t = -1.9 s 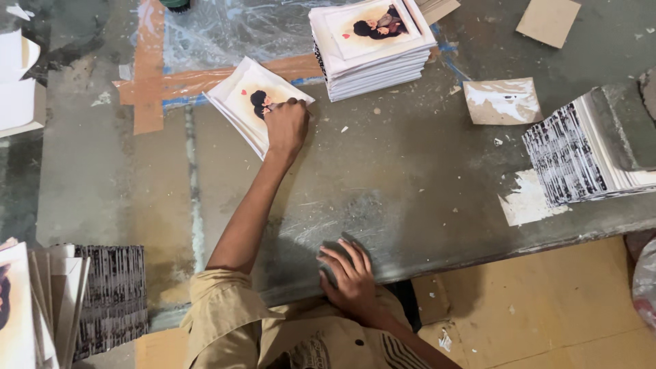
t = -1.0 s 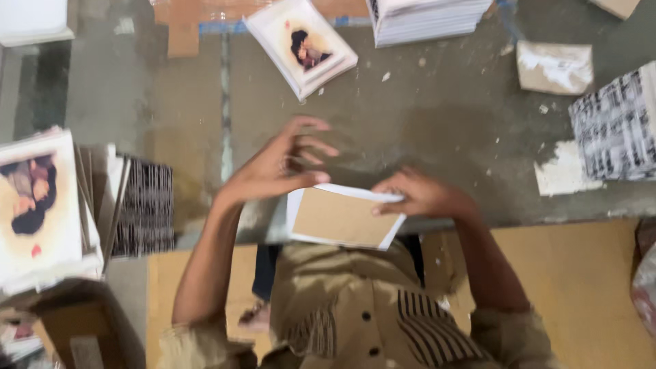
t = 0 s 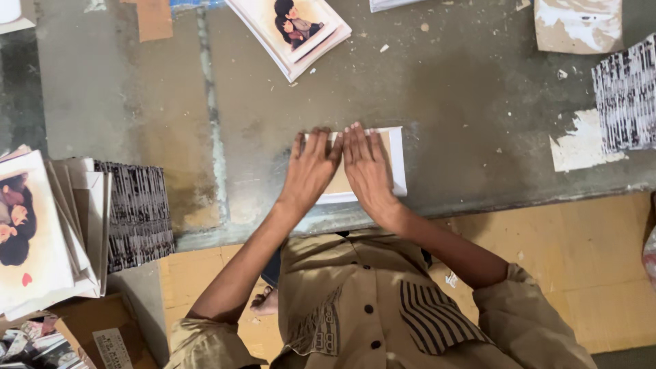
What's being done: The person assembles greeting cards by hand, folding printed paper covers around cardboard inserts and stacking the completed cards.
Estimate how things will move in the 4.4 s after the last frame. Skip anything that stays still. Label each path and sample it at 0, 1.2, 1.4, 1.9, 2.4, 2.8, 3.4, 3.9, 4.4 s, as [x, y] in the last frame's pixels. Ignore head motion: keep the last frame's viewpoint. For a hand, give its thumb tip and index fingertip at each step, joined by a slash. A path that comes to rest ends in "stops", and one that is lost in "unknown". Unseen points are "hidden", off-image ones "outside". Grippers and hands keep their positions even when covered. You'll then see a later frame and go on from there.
printed card with cardboard backing: [351, 165] [350, 157] [363, 203] [356, 171] [354, 177] [355, 172] stops
left hand: [328, 158]/[336, 133] [305, 160]/[314, 136] [313, 166]/[328, 129] [331, 164]/[345, 140] [334, 174]/[343, 147] [335, 172]/[340, 156] [314, 157]/[321, 141] [311, 156]/[317, 140] [310, 147]/[308, 139]
right hand: [356, 163]/[351, 133] [382, 175]/[372, 163] [378, 184]/[376, 174] [383, 149]/[373, 136] [360, 179]/[358, 161] [365, 186]/[394, 142] [336, 188]/[344, 142] stops

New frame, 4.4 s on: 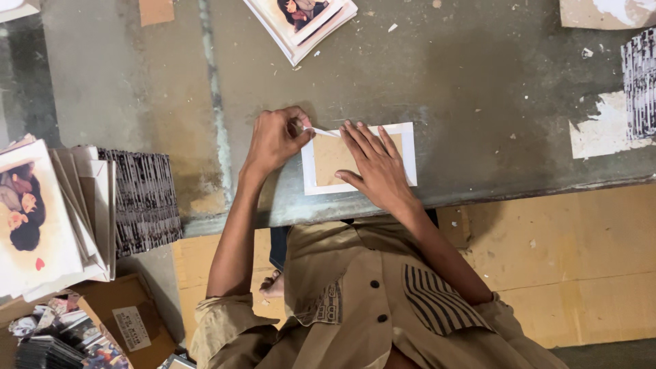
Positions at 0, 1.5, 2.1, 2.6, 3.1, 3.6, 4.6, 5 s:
printed card with cardboard backing: [359, 159] [351, 159] [356, 135] [351, 139] [362, 146] [363, 152] [353, 149] [352, 146]
left hand: [307, 134]/[305, 125] [306, 168]/[281, 141] [335, 149]/[322, 160] [302, 104]/[318, 112] [320, 103]/[331, 112] [319, 98]/[334, 112] [322, 97]/[330, 102] [326, 101]/[335, 105]
right hand: [335, 174]/[344, 127] [380, 172]/[415, 123] [376, 161]/[429, 121] [387, 102]/[372, 108] [386, 90]/[375, 99] [387, 88]/[376, 101] [372, 96]/[370, 98] [371, 94]/[369, 96]

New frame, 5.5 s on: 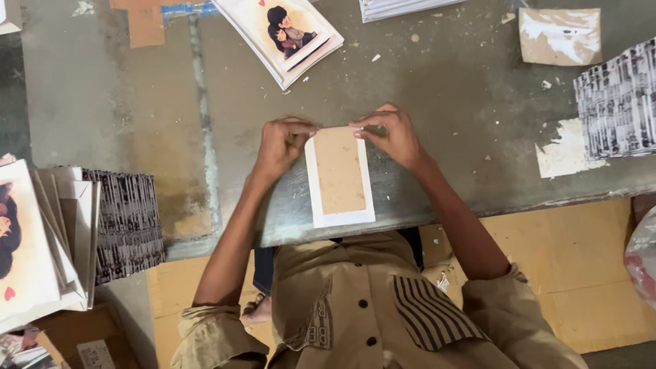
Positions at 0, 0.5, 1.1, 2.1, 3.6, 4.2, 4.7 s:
printed card with cardboard backing: [339, 174] [346, 178] [344, 174] [338, 177] [366, 126] [401, 154] [398, 158]
left hand: [308, 135]/[318, 128] [329, 153]/[330, 130] [325, 155]/[335, 134] [356, 66]/[339, 31] [322, 103]/[324, 118] [328, 163]/[306, 127] [329, 166]/[312, 140]
right hand: [359, 138]/[357, 126] [351, 170]/[350, 122] [346, 171]/[341, 139] [330, 194]/[370, 129] [383, 182]/[410, 152] [403, 175]/[412, 150] [400, 182]/[410, 158]

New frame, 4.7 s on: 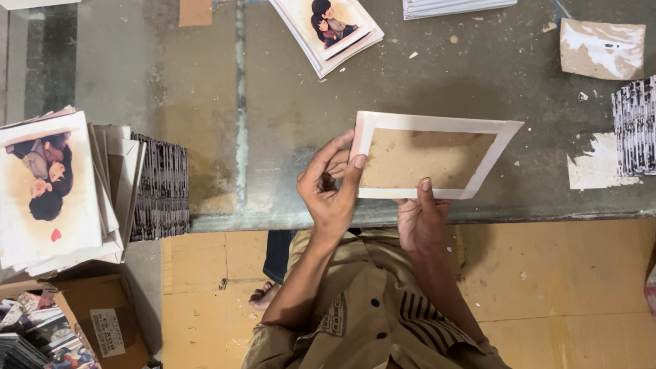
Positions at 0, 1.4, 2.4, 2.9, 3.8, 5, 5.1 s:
printed card with cardboard backing: [427, 158] [400, 161] [376, 182] [363, 186] [360, 180] [370, 181] [369, 185]
left hand: [361, 158]/[347, 131] [352, 171]/[362, 143] [346, 150]/[355, 142] [339, 135]/[349, 153] [339, 148]/[343, 139] [358, 162]/[362, 135] [358, 165]/[362, 139]
right hand: [425, 182]/[436, 160] [421, 172]/[429, 147] [397, 182]/[393, 160] [408, 136]/[385, 142] [390, 143]/[384, 141] [371, 174]/[372, 128] [370, 174]/[370, 131]

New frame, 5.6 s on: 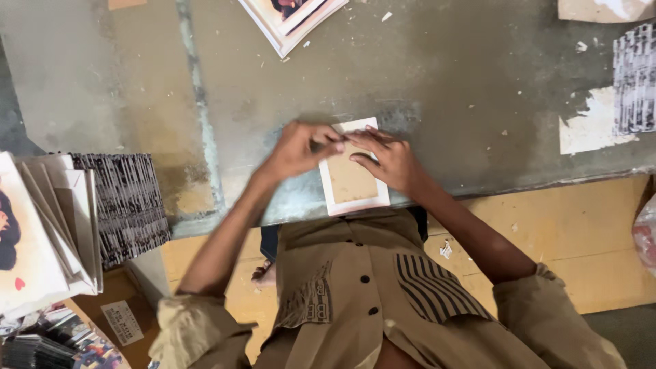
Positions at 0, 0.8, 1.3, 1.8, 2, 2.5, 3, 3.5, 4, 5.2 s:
printed card with cardboard backing: [352, 168] [341, 174] [335, 173] [297, 149] outside [21, 277] stops
printed card with cardboard backing: [288, 9] [288, 9] [288, 9] [288, 9] [288, 9] [288, 9] [288, 9] outside outside [335, 201]
left hand: [337, 143]/[339, 136] [341, 62]/[327, 34] [362, 86]/[357, 88] [260, 154]/[257, 145] outside outside [263, 59]/[275, 42] [283, 58]/[276, 41] [278, 54]/[272, 54] [266, 144]/[272, 109]
right hand: [351, 162]/[351, 134] [336, 182]/[384, 126] [332, 206]/[377, 142] [337, 216]/[372, 167] [349, 198]/[369, 168] [358, 193]/[367, 171] [360, 190]/[368, 167] [359, 191]/[366, 171] [360, 190]/[366, 169] [371, 188]/[362, 180]

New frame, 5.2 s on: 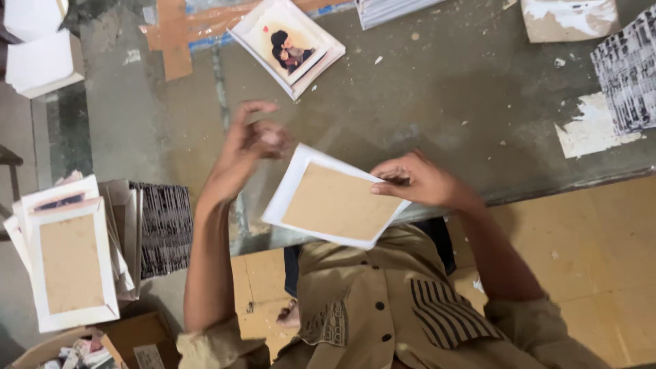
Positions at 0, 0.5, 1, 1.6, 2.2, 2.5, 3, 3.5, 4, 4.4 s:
printed card with cardboard backing: [338, 200] [353, 198] [351, 171] [346, 171] [337, 177] [343, 171] [351, 192] [348, 166] [351, 162] [351, 162]
left hand: [275, 144]/[281, 115] [324, 195]/[342, 177] [324, 159]/[341, 137] [315, 167]/[323, 141] [322, 149]/[308, 151] [309, 188]/[316, 178] [322, 188]/[345, 165] [331, 155]/[342, 134] [332, 164]/[343, 138] [338, 162]/[344, 144]
right hand: [373, 189]/[365, 183] [381, 186]/[382, 173] [376, 150]/[372, 135] [363, 172]/[379, 134] [341, 197]/[384, 135] [364, 185]/[363, 167] [365, 182]/[359, 164] [368, 154]/[360, 134] [361, 160]/[357, 144] [370, 171]/[398, 130]

